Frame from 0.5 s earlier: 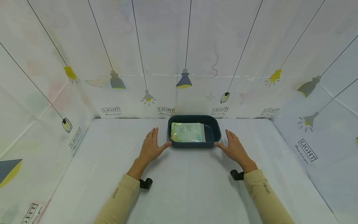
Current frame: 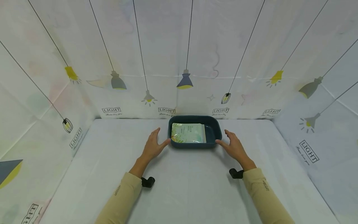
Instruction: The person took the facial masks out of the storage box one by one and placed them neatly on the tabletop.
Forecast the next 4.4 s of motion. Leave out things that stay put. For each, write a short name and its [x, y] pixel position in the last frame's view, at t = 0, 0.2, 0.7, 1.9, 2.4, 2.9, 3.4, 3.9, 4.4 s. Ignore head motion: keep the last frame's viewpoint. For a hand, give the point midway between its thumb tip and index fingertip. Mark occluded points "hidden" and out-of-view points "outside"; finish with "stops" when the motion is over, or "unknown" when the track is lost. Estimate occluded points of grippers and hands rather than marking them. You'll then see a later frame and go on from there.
dark teal storage box: [195, 132] [195, 132] [194, 132] [194, 132] [188, 132] [177, 134] [166, 134] [157, 134] [152, 134]
green facial mask packet: [187, 133] [187, 133] [187, 133] [187, 133] [181, 133] [171, 135] [160, 136] [151, 135] [146, 135]
left hand: [169, 133] [171, 133] [174, 132] [173, 133] [167, 134] [157, 135] [145, 136] [136, 135] [130, 135]
right hand: [224, 135] [224, 134] [223, 134] [222, 135] [216, 135] [206, 136] [195, 137] [186, 138] [180, 138]

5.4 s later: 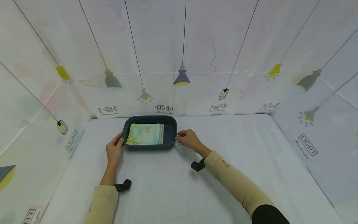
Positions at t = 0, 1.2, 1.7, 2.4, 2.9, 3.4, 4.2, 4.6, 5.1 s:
green facial mask packet: [144, 134] [144, 134] [144, 134] [142, 133] [142, 133] [143, 132] [150, 129] [153, 128] [161, 126]
right hand: [181, 136] [166, 129] [162, 135] [160, 134] [159, 132] [160, 131] [166, 127] [170, 125] [178, 124]

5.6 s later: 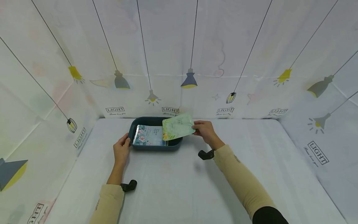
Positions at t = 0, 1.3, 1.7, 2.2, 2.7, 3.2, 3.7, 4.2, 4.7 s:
green facial mask packet: [178, 127] [200, 124] [201, 128] [201, 129] stops
right hand: [196, 125] [218, 124] [218, 127] [218, 129] [218, 131] [215, 128] [206, 121] [196, 118] [182, 119]

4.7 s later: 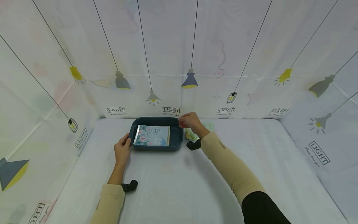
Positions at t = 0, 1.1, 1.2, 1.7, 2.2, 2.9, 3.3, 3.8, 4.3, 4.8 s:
blue floral facial mask packet: [152, 136] [151, 135] [151, 135] [149, 135] [149, 134] [149, 133] [153, 132] [158, 131] [163, 128] [170, 125]
right hand: [183, 119] [170, 136] [170, 136] [169, 136] [168, 133] [168, 131] [170, 130] [174, 128] [181, 125] [188, 123]

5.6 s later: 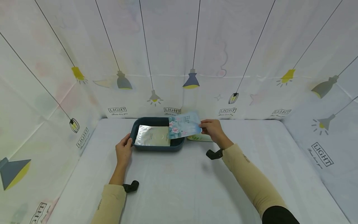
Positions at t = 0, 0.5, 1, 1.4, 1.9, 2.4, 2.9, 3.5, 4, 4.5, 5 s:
blue floral facial mask packet: [185, 125] [193, 126] [200, 125] [205, 125] [215, 125] [223, 126] [230, 129] [233, 130] stops
right hand: [203, 123] [212, 124] [218, 124] [224, 124] [234, 124] [242, 126] [249, 129] [252, 131] [250, 132] [252, 134] [246, 130]

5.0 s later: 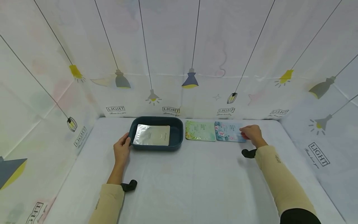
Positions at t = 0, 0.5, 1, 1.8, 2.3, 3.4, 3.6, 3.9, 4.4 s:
right hand: [245, 129] [230, 124] [212, 119] [187, 116] [175, 122] [171, 133] [170, 132] stops

